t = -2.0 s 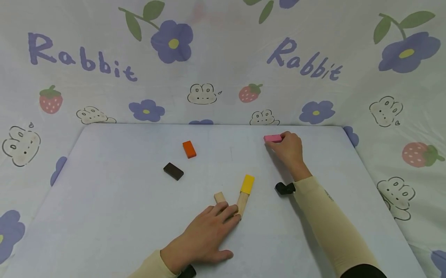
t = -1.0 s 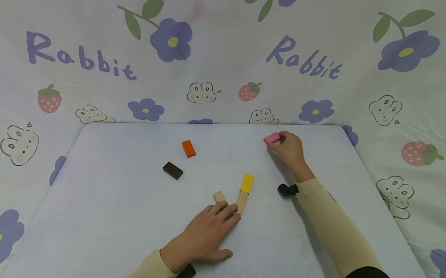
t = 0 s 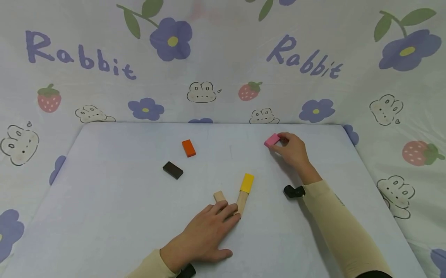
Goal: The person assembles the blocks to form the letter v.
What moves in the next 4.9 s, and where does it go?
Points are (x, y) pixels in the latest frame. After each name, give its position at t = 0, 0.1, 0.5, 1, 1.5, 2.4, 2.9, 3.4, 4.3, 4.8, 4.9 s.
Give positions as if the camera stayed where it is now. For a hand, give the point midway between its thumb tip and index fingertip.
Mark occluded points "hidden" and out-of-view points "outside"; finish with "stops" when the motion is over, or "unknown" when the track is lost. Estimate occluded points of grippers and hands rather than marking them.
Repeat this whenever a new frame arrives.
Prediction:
pink block: (272, 141) (272, 140) (271, 142) (270, 144) (269, 145) (268, 147) (267, 149) (265, 150) (263, 152) stops
right hand: (274, 141) (274, 141) (274, 142) (272, 143) (272, 144) (271, 146) (270, 148) (268, 149) (266, 152) stops

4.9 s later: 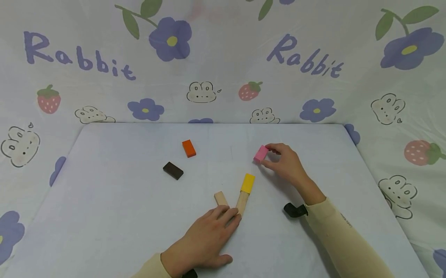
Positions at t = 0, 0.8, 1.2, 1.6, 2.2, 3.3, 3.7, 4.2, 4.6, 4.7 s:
pink block: (261, 154) (260, 156) (258, 158) (258, 158) (257, 160) (254, 165) stops
right hand: (264, 153) (263, 155) (262, 155) (261, 156) (260, 159) (258, 163) stops

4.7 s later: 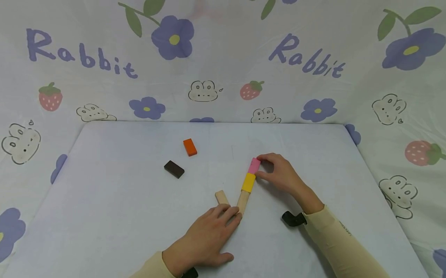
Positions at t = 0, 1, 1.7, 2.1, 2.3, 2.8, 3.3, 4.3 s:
left hand: (241, 227) (241, 226) (243, 222) (243, 216) (238, 208) (221, 188) (207, 176) (191, 167)
right hand: (258, 164) (259, 162) (264, 162) (264, 162) (264, 163) (265, 165) (263, 169) (256, 184)

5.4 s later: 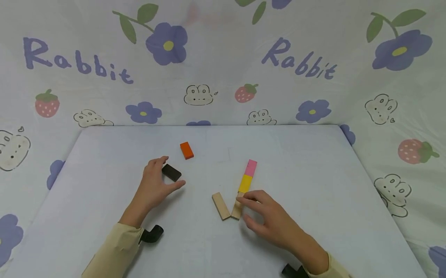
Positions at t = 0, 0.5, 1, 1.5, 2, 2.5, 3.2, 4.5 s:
dark brown block: (171, 172) (171, 172) (171, 172) (171, 171) (171, 171) (172, 171) (179, 173) (191, 178)
left hand: (184, 166) (182, 167) (181, 168) (181, 167) (180, 168) (181, 169) (187, 170) (199, 175)
right hand: (243, 203) (239, 211) (237, 214) stops

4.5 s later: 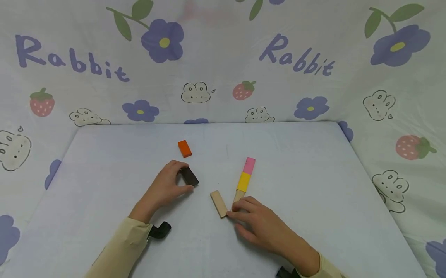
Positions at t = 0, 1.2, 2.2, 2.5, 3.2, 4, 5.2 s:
dark brown block: (189, 177) (199, 178) (206, 182) (207, 182) (210, 183) stops
left hand: (197, 173) (207, 174) (213, 176) (214, 177) (216, 179) (216, 179) (208, 168)

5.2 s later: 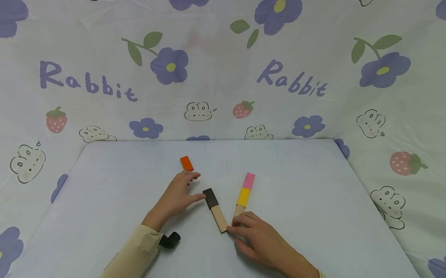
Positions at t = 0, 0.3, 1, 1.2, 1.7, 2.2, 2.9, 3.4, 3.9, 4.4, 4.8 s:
left hand: (209, 181) (204, 176) (198, 168) (198, 166) (195, 163) (194, 161) (194, 161) (193, 161) (194, 162) (196, 162) (198, 163)

